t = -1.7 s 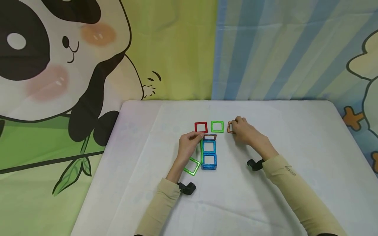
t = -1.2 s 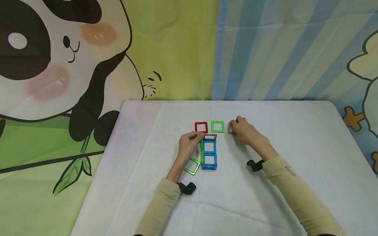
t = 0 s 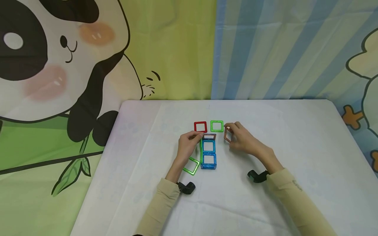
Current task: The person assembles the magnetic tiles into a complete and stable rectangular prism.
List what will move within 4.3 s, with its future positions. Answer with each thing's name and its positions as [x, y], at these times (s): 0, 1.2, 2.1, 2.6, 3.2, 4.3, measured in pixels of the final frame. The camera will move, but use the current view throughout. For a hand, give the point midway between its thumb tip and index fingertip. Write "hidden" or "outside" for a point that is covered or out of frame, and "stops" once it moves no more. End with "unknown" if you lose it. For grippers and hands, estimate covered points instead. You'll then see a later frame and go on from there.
brown square magnetic tile: [227, 134] [219, 141] stops
right hand: [226, 136] [218, 143] [216, 142] [217, 134] [214, 128] [215, 127]

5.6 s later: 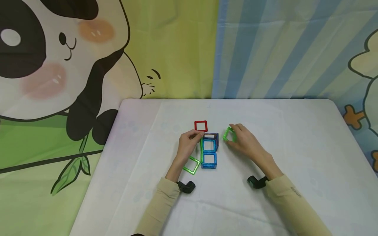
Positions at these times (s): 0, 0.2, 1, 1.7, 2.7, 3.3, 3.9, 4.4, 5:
brown square magnetic tile: [217, 142] [217, 142] [217, 142] [217, 142] [217, 142] [217, 142] [215, 139] [210, 137] [206, 138]
green square magnetic tile: [230, 135] [230, 136] [226, 148] [222, 156] [218, 156] [219, 156] [222, 151] [223, 143] [221, 138]
blue and green magnetic tile box: [209, 151] [209, 151] [209, 151] [209, 151] [209, 151] [210, 151] [212, 150] [214, 148] [214, 145]
left hand: [203, 134] [203, 134] [203, 134] [203, 134] [203, 133] [203, 133] [200, 136] [198, 141] [199, 146]
right hand: [227, 134] [228, 135] [226, 149] [221, 158] [218, 158] [214, 156] [221, 154] [227, 147] [224, 140]

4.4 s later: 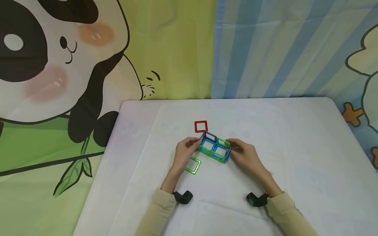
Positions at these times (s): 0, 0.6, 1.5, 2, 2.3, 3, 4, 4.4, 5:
green square magnetic tile: [192, 165] [192, 165] [192, 165] [194, 164] [194, 163] [208, 159] [223, 143] stops
left hand: [199, 141] [199, 146] [195, 152] [192, 167] [192, 166] [210, 160] [226, 146] [227, 146] [219, 134]

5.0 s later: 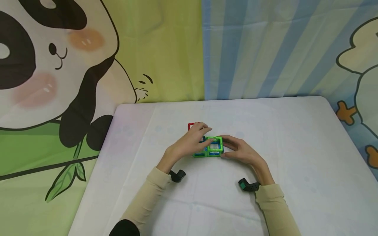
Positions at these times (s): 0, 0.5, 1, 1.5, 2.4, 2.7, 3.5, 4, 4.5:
red square magnetic tile: [192, 126] [195, 129] [195, 128] [192, 129] [189, 132] [195, 137] [199, 143] stops
left hand: [210, 136] [194, 127] [195, 130] [191, 130] [188, 135] [194, 139] [199, 145] [197, 144] [195, 147]

